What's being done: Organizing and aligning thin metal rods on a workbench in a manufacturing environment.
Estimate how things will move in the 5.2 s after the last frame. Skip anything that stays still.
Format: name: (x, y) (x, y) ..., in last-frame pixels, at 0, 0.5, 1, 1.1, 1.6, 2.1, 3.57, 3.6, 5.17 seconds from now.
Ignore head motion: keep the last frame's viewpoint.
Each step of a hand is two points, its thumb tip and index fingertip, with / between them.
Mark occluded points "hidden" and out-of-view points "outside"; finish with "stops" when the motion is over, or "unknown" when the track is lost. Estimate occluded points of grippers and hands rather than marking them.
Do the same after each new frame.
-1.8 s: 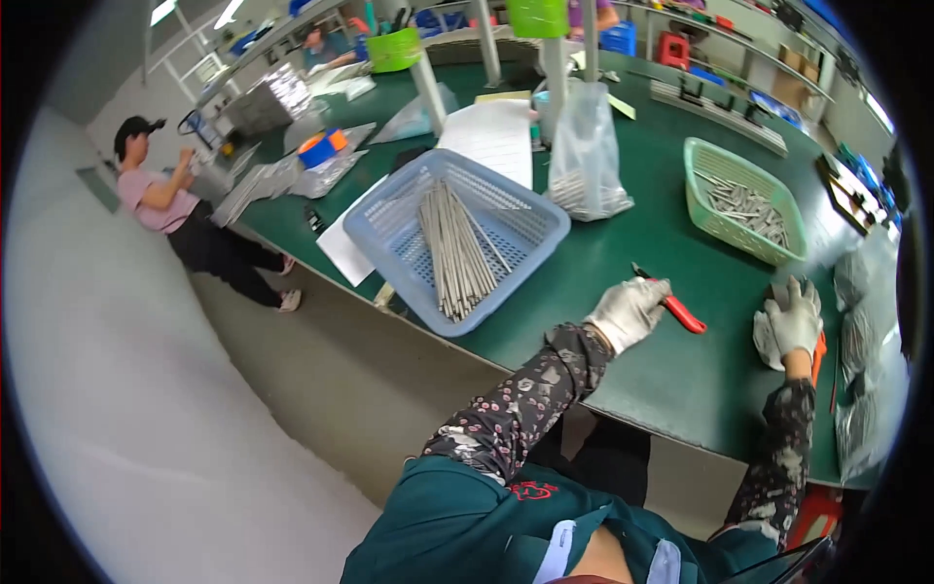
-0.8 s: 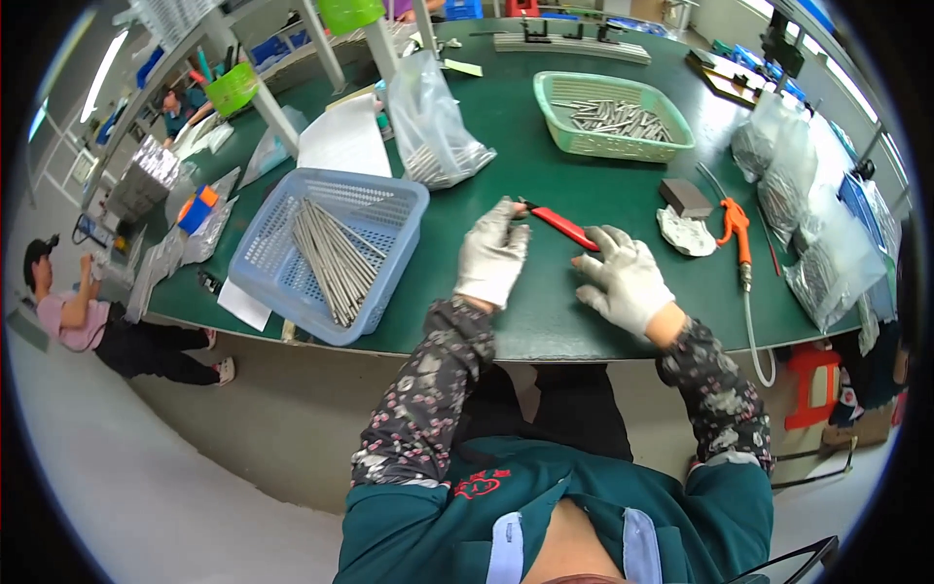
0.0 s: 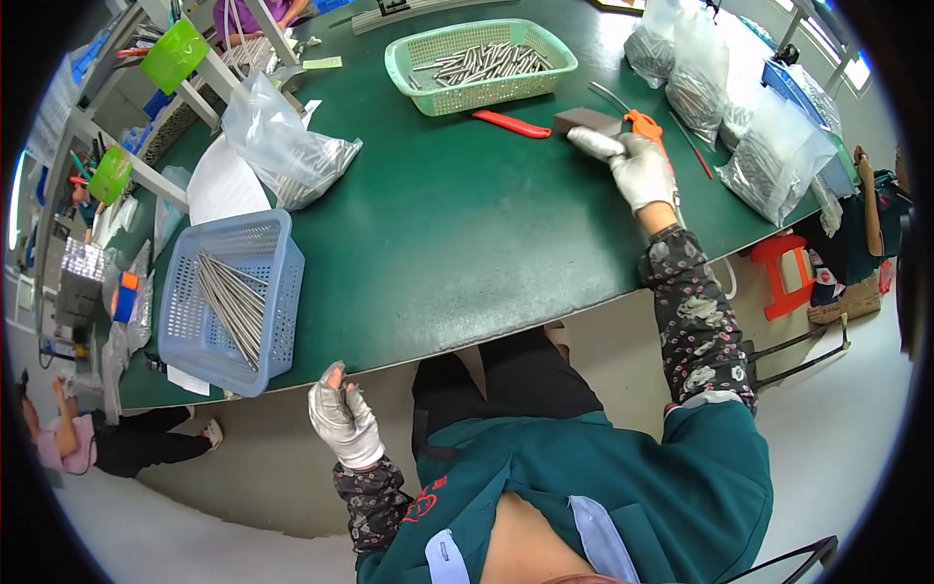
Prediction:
white cloth rag: (595, 143) (408, 259) (691, 305) (705, 284) (429, 172) (603, 231) (627, 181) (634, 184) (566, 134)
left hand: (347, 383)/(337, 371) (367, 378)/(359, 362) (365, 357)/(356, 340) (370, 339)/(359, 320) (369, 317)/(353, 287) (367, 308)/(353, 284) (352, 315)/(336, 288) (352, 314)/(336, 288) (365, 312)/(349, 287)
right hand: (615, 155)/(613, 146) (411, 327)/(394, 271) (691, 323)/(700, 306) (704, 298)/(711, 284) (419, 220)/(417, 177) (609, 260)/(607, 231) (604, 211)/(625, 178) (608, 218)/(629, 183) (563, 164)/(562, 142)

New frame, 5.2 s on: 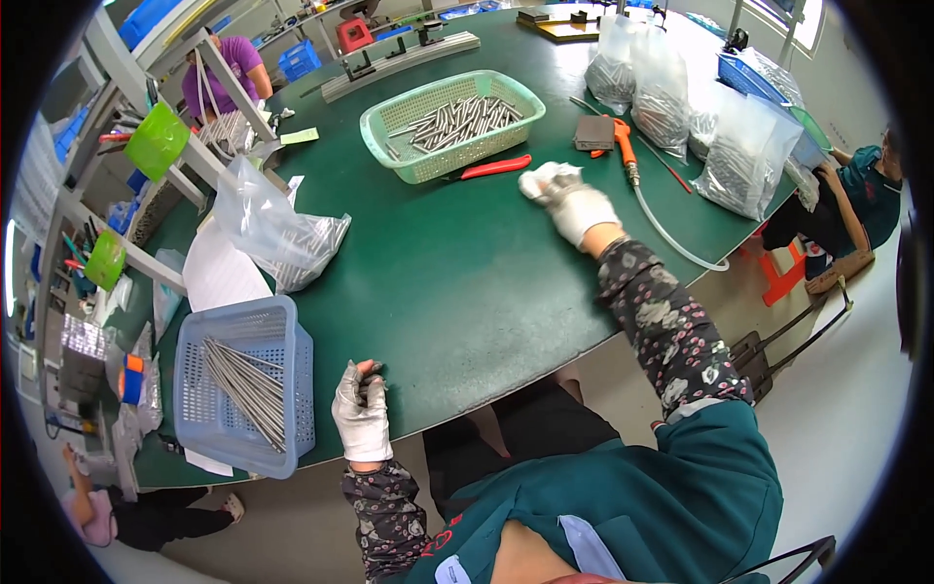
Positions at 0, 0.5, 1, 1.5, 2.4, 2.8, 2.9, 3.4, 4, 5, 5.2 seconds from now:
white cloth rag: (546, 180) (602, 179) stops
bundle of long metal rods: (248, 391) (248, 391) (248, 391) (263, 386) (244, 396) (185, 370) (153, 360) (371, 300) (415, 284) (448, 351) (442, 355)
left hand: (377, 381)/(358, 358) (380, 378)/(368, 362) (239, 384)/(197, 379) (279, 358)/(211, 359) (246, 378)/(235, 383) (172, 344)/(162, 334) (150, 324)/(127, 308) (428, 300)/(377, 273) (458, 285)/(427, 270) (476, 409)/(474, 344) (453, 427)/(451, 356)
right hand: (547, 209)/(543, 187) (499, 339)/(475, 296) (494, 301)/(464, 272) (495, 323)/(473, 308) (496, 324)/(481, 318) (491, 319)/(481, 315) (493, 314)/(485, 311) (447, 375)/(432, 289) (439, 378)/(425, 337) (509, 375)/(503, 326) (517, 395)/(493, 337)

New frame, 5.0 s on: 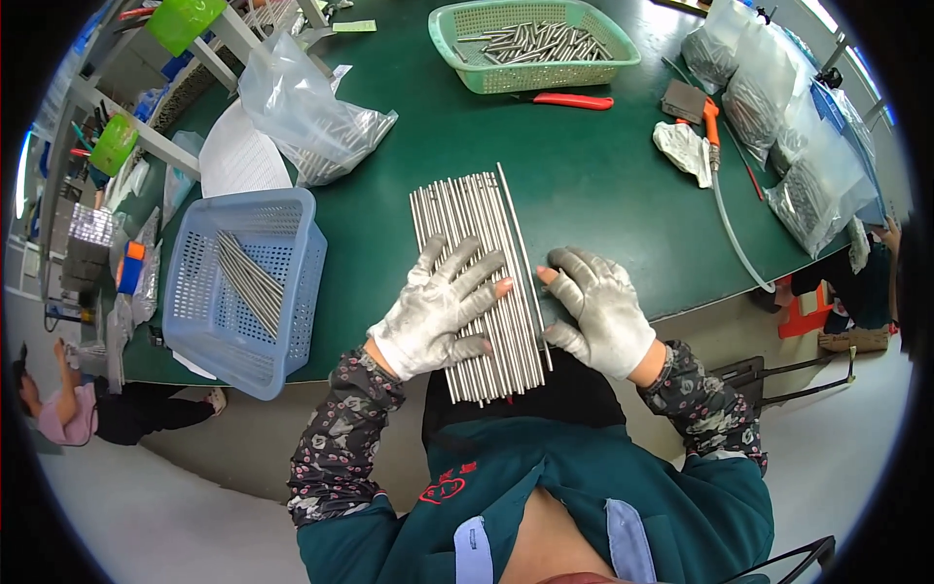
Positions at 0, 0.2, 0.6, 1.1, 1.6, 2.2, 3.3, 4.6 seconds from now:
bundle of long metal rods: (479, 285) (471, 288) (480, 284) (490, 281) stops
left hand: (495, 357)/(509, 284) (465, 371)/(481, 292) (510, 378)/(524, 291) (564, 363)/(589, 279) (554, 385)/(585, 303) (494, 400)/(489, 309) (520, 420)/(530, 334) (565, 353)/(591, 275)
right hand: (541, 330)/(547, 273) (541, 352)/(532, 281) (573, 346)/(570, 283) (597, 340)/(598, 291) (595, 360)/(594, 298) (593, 351)/(595, 291) (570, 399)/(562, 336) (587, 399)/(586, 337)

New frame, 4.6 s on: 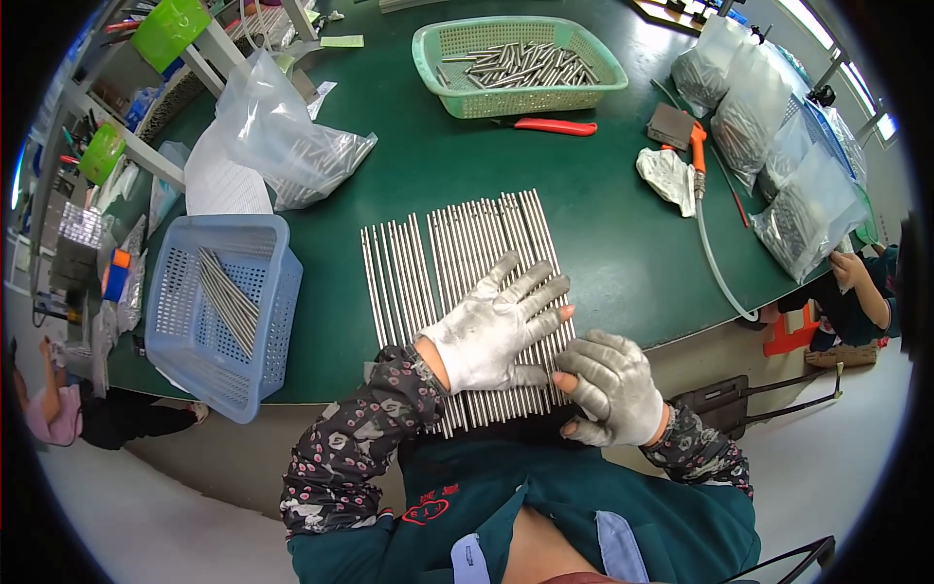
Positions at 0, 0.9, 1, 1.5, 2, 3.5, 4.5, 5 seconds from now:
red utility knife: (550, 126) (579, 150) (585, 177) (553, 223) (548, 222) (555, 221) (600, 245) (605, 237)
left hand: (537, 384)/(565, 308) (536, 386)/(569, 312) (537, 387)/(569, 314) (542, 384)/(571, 312) (546, 386)/(572, 312) (539, 385)/(570, 313) (555, 382)/(589, 309) (569, 378)/(599, 308)
right hand: (557, 432)/(557, 372) (606, 179)/(607, 167) (607, 199)/(605, 180) (573, 234)/(573, 220) (573, 231)/(572, 222) (569, 225)/(568, 215) (613, 252)/(605, 245) (622, 246)/(610, 242)

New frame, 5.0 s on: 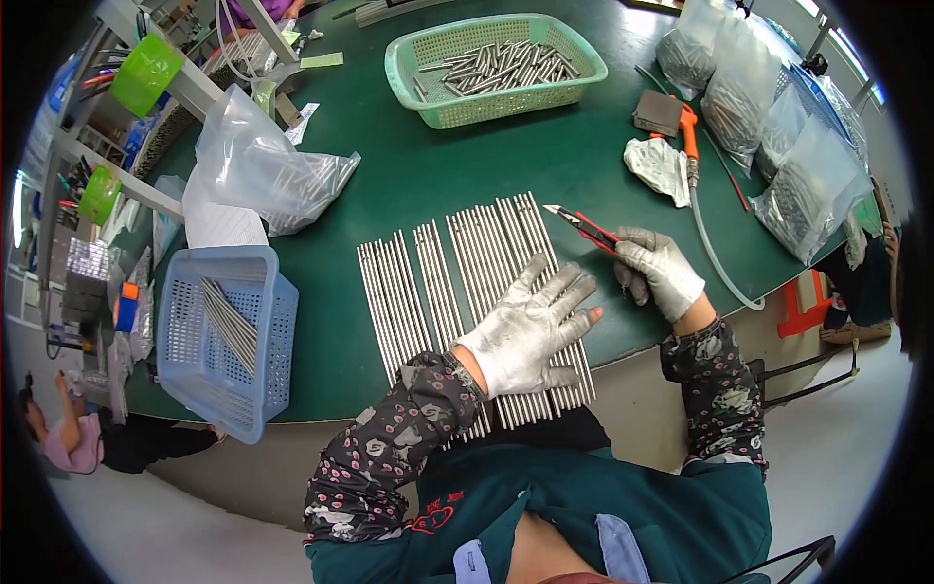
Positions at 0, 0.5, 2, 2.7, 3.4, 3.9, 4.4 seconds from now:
red utility knife: (595, 235) (606, 227) (582, 242) (587, 243) (572, 245) (631, 202) (647, 216)
left hand: (570, 381)/(597, 308) (568, 383)/(595, 310) (496, 313)/(483, 239) (397, 375)/(354, 326) (403, 373)/(366, 334) (460, 412)/(440, 338) (506, 459)/(511, 381)
right hand: (616, 242)/(605, 239) (625, 235)/(617, 241) (594, 248)/(576, 257) (590, 250)/(585, 278) (571, 249)/(589, 284) (633, 223)/(634, 218) (645, 237)/(646, 230)

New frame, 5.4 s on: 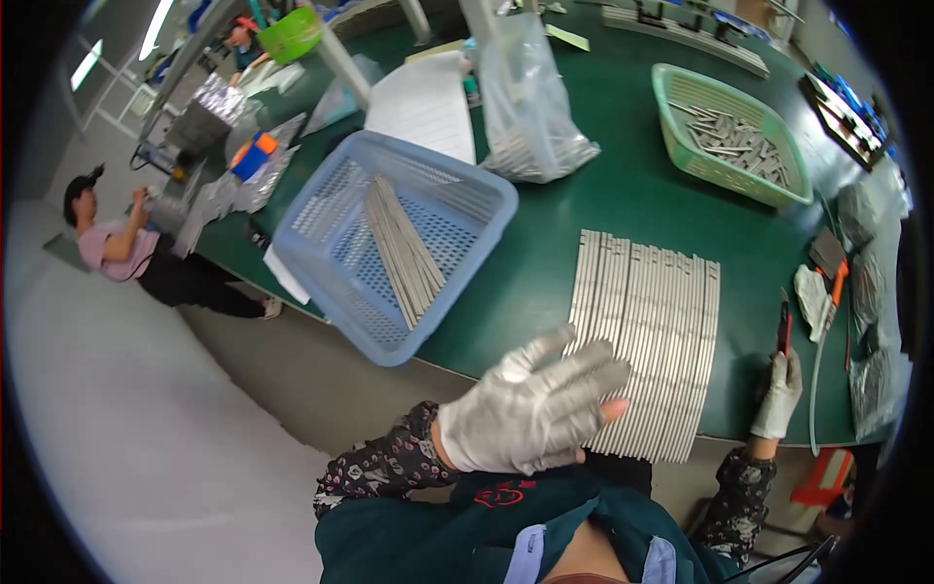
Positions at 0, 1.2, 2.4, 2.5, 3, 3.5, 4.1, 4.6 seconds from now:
red utility knife: (784, 330) (763, 326) (762, 321) (761, 324) (780, 320) (792, 351) stops
bundle of long metal rods: (401, 250) (358, 255) (500, 225) (525, 254) (518, 219) (724, 280) (728, 369) (709, 364)
left hand: (582, 455)/(619, 382) (384, 257)/(344, 242) (558, 260)/(511, 181) (563, 280)/(533, 217) (551, 270)/(536, 245) (755, 351)/(745, 315) (726, 400)/(732, 367) (697, 444)/(736, 405)
right hand: (781, 355)/(777, 352) (762, 345)/(758, 337) (758, 344)/(763, 335) (755, 345)/(760, 336) (772, 345)/(788, 318) (663, 426)/(691, 352) (685, 462)/(691, 443) (766, 464)/(752, 469)

